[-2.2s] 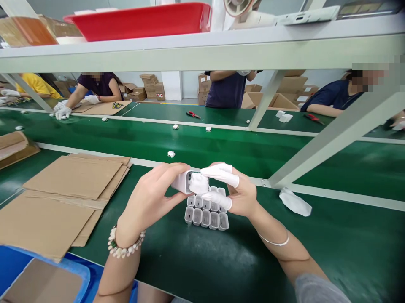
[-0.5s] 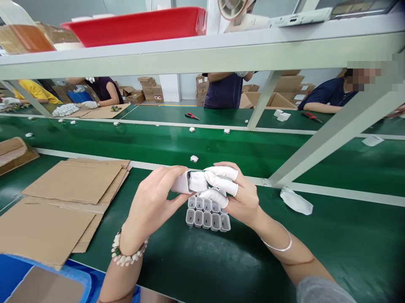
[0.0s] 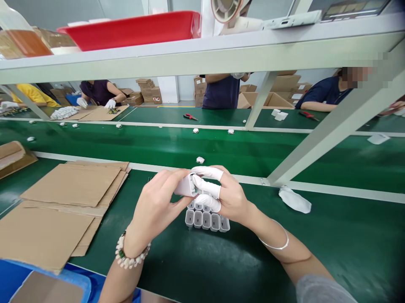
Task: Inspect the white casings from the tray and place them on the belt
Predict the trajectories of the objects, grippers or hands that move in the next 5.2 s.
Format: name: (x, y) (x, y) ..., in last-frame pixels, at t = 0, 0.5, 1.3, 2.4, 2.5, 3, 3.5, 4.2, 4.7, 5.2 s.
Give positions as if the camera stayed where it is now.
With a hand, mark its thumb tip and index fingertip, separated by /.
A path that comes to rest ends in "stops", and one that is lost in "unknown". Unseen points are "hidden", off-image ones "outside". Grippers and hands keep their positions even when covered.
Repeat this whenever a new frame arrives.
white plastic casing: (185, 185) (213, 152) (362, 230) stops
white plastic casing: hidden (192, 191) (188, 189) (177, 182) (177, 181) (177, 185) (172, 189) (202, 182) (232, 174) (247, 197)
white-wrapped circuit board: (200, 160) (200, 160) (218, 163) (190, 183) (189, 182) (189, 184) (190, 181) (207, 175) hidden hidden
left hand: (190, 190)/(193, 175) (184, 180)/(185, 171) (188, 191)/(186, 194) (180, 186)/(186, 171) (180, 186)/(186, 171) (183, 187)/(189, 173) (188, 188)/(186, 172) (198, 177)/(196, 165) (184, 181)/(181, 181) (183, 179)/(182, 180)
right hand: (197, 199)/(190, 184) (217, 152)/(216, 149) (218, 163)/(221, 160) (200, 185)/(198, 170) (200, 186)/(198, 171) (199, 189)/(195, 169) (198, 194)/(198, 175) (200, 172)/(201, 169) (230, 166)/(231, 165) (235, 197)/(235, 192)

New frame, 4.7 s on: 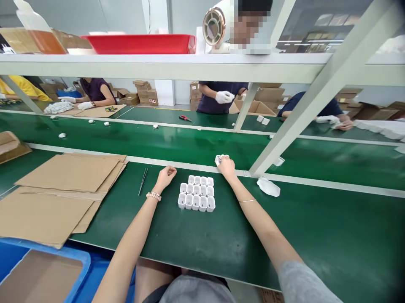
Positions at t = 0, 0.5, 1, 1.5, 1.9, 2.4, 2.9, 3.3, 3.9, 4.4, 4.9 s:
white plastic casing: (218, 160) (314, 185) stops
left hand: (178, 171)/(176, 171) (177, 169)/(176, 171) (177, 170)/(176, 171) (177, 171)/(177, 171) (178, 173)/(178, 173) (177, 173)/(178, 170) (171, 173)/(173, 165) (169, 172)/(172, 165) (169, 172)/(173, 166) (171, 173)/(174, 168) (182, 176)/(185, 178)
right hand: (219, 159)/(220, 159) (222, 184)/(222, 181) (222, 183)/(221, 184) (221, 185)/(221, 185) (221, 187)/(220, 187) (221, 188)/(219, 188) (221, 188)/(218, 187) (221, 188)/(219, 188) (221, 188)/(220, 189) (220, 188)/(217, 184) (217, 190)/(214, 186)

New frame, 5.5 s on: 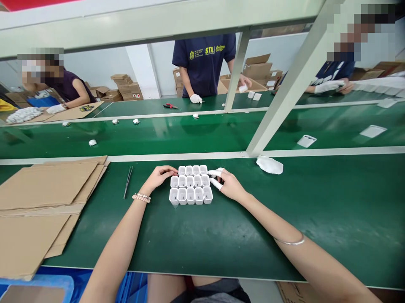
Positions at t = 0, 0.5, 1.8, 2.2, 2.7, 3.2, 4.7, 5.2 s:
white plastic casing: (174, 182) (174, 182) (174, 182) (174, 182) (174, 182) (174, 182) (168, 172) (169, 171)
left hand: (175, 172)/(178, 173) (175, 173)/(178, 175) (166, 183)/(169, 189) (168, 184)/(171, 188) (162, 196)/(168, 202) (166, 198)/(171, 203) (167, 168)/(161, 175) (173, 178)/(169, 170)
right hand: (212, 180)/(206, 174) (211, 180)/(206, 173) (211, 186)/(221, 191) (208, 188)/(218, 192) (209, 188)/(219, 191) (209, 192)/(218, 197) (215, 174)/(214, 170) (214, 173)/(214, 170)

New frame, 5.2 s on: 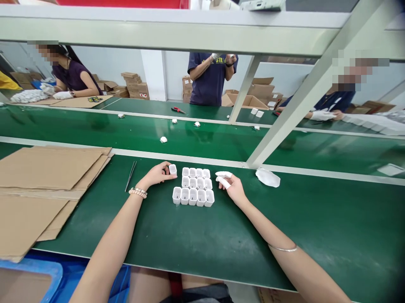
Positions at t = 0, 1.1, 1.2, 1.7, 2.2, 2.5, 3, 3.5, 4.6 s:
white plastic casing: (173, 170) (174, 170) (174, 168) (181, 137) (179, 143) (177, 143) (178, 146) (178, 143) (182, 141)
white-wrapped circuit board: (163, 140) (174, 142) (175, 143) (200, 126) (196, 136) (191, 136) (188, 138) (186, 129) (188, 132)
left hand: (177, 177)/(173, 169) (177, 180)/(174, 171) (177, 177)/(174, 169) (179, 145)/(185, 128) (175, 147)/(183, 131) (172, 146)/(182, 132) (176, 149)/(182, 137) (184, 149)/(183, 133) (185, 145)/(188, 131)
right hand: (218, 178)/(216, 175) (176, 141)/(177, 139) (178, 143)/(180, 141) (199, 145)/(203, 123) (199, 151)/(197, 133) (198, 151)/(194, 134) (197, 152)/(190, 135) (192, 158)/(195, 133) (189, 160)/(187, 140)

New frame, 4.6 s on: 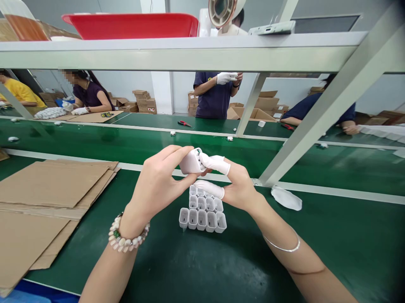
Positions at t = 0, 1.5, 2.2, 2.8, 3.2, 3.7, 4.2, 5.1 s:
white plastic casing: (190, 162) (191, 157) (192, 158) (192, 160) (194, 162) (198, 169) (201, 177) (200, 180)
white-wrapped circuit board: (200, 159) (196, 156) (195, 158) (196, 159) (199, 160) (201, 167) (204, 175) (202, 177)
left hand: (194, 167)/(197, 152) (187, 160)/(196, 146) (196, 171)/(197, 148) (198, 174)/(199, 150) (202, 178)/(201, 153) (202, 188)/(205, 163) (204, 195)/(208, 170) (201, 199)/(208, 172)
right hand: (199, 185)/(196, 162) (200, 188)/(197, 169) (211, 180)/(205, 165) (204, 186)/(200, 178) (210, 183)/(201, 171) (215, 191)/(206, 179) (214, 194)/(201, 175) (215, 201)/(207, 193)

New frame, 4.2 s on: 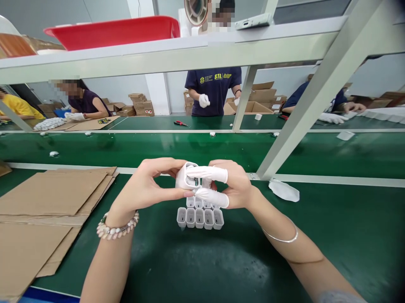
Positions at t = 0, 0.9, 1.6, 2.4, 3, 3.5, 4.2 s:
white plastic casing: (187, 177) (186, 179) (185, 179) (185, 173) (206, 155) (216, 162) (227, 162)
left hand: (192, 194)/(195, 169) (189, 198)/(195, 171) (188, 196)/(194, 170) (187, 189)/(188, 158) (180, 182)/(177, 171) (175, 190)/(176, 189) (178, 192)/(177, 193)
right hand: (199, 192)/(186, 175) (201, 199)/(195, 192) (203, 201)/(194, 181) (193, 194)/(189, 164) (203, 159)/(205, 154) (214, 164)/(213, 155) (203, 171)/(211, 175)

